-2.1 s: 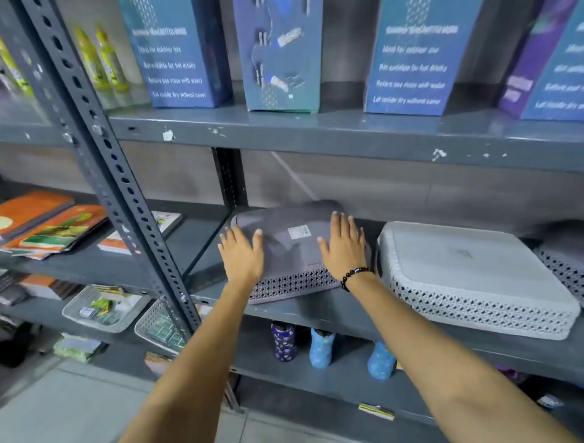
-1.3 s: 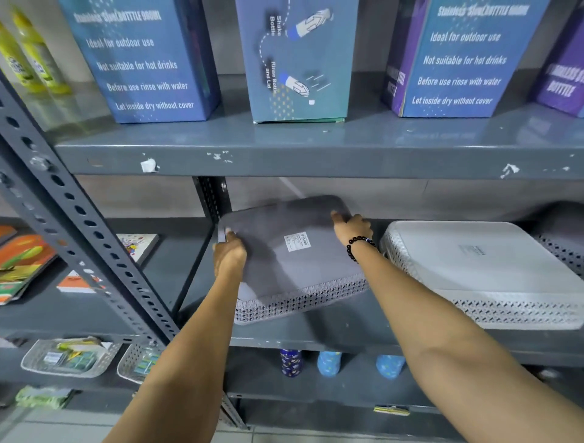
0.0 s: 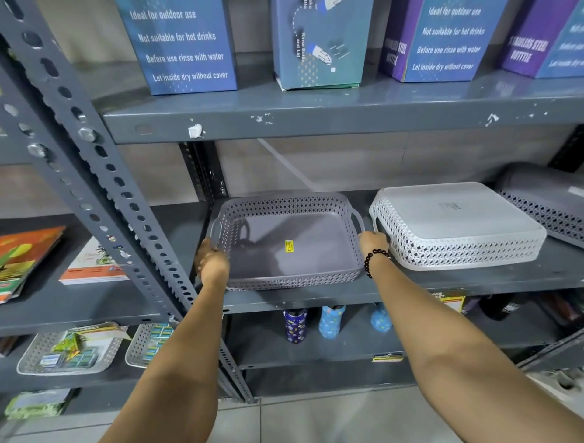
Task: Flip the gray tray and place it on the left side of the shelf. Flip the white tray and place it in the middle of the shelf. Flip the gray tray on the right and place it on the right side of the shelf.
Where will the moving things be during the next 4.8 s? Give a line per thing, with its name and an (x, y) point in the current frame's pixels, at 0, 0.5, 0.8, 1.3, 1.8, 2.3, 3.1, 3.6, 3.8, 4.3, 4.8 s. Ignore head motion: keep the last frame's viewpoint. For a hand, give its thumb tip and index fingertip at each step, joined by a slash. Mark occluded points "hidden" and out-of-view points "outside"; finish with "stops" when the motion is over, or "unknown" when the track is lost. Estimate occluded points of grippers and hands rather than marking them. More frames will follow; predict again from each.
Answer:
white perforated plastic tray: (454, 224) (454, 224) (454, 224) (450, 229) (460, 179) (443, 230) (433, 231) (427, 230) stops
gray perforated plastic tray: (547, 199) (547, 199) (547, 199) (547, 199) (547, 199) (547, 199) (547, 199) (547, 199) (547, 199) outside outside
left hand: (212, 252)/(214, 245) (308, 213)/(297, 198) (400, 198)/(385, 184) (395, 199)/(378, 216) (381, 167)/(390, 172) (384, 236)/(384, 233) (371, 240)/(366, 224) (417, 211)/(409, 205) (475, 202)/(463, 198) (561, 178)/(534, 176) (540, 169)/(499, 178)
right hand: (364, 239)/(359, 239) (397, 212)/(399, 202) (466, 205)/(466, 195) (494, 198)/(497, 209) (556, 162)/(530, 174) (524, 226)/(510, 226) (511, 230)/(508, 230) (535, 217)/(523, 220) (577, 212)/(565, 208) outside outside

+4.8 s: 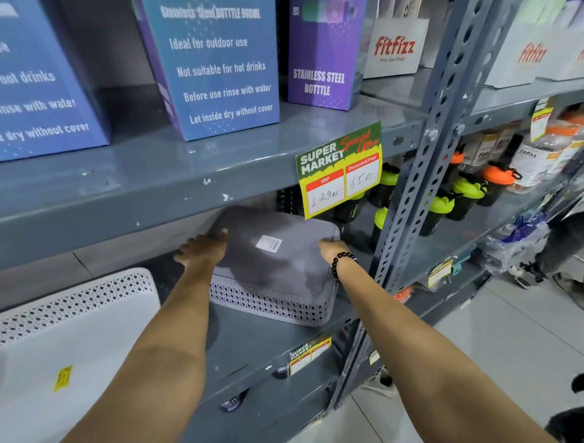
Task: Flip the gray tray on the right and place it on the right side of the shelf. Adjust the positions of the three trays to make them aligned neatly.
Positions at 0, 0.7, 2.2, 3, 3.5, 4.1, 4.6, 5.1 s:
white perforated plastic tray: (64, 365) (64, 365) (64, 365) (54, 375) (55, 376) (51, 376) (53, 375) (59, 370)
gray perforated plastic tray: (272, 263) (254, 255) (255, 286) stops
left hand: (222, 227)/(199, 240) (132, 232)/(161, 251) (74, 309)/(78, 310) outside outside outside outside outside
right hand: (322, 241)/(327, 242) (338, 215)/(335, 226) (264, 252)/(264, 235) (165, 297)/(175, 289) (162, 299)/(171, 286) (170, 315)/(163, 281) (155, 307)/(160, 285) (159, 291)/(158, 279)

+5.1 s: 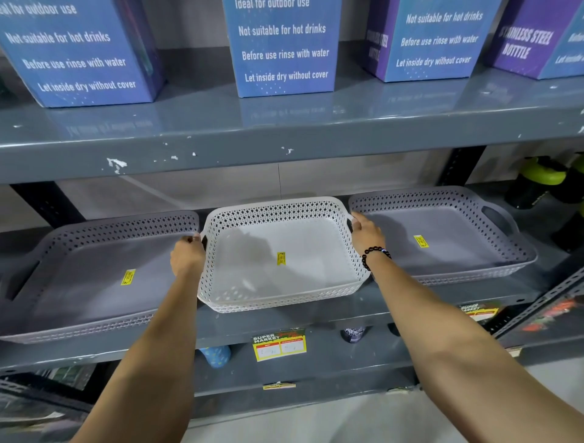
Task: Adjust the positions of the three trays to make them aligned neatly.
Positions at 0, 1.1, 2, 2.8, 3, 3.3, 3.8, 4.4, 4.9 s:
white perforated plastic tray: (282, 255) (282, 257) (282, 257) (283, 263) (283, 261) (283, 261) (285, 267) stops
left hand: (193, 234)/(197, 248) (196, 236)/(183, 244) (198, 248)/(200, 223) (196, 252)/(201, 228) (196, 250)/(201, 226) (197, 250)/(202, 226) (197, 257)/(203, 230) stops
right hand: (358, 220)/(352, 212) (353, 215)/(358, 214) (361, 233)/(352, 211) (361, 237)/(355, 219) stops

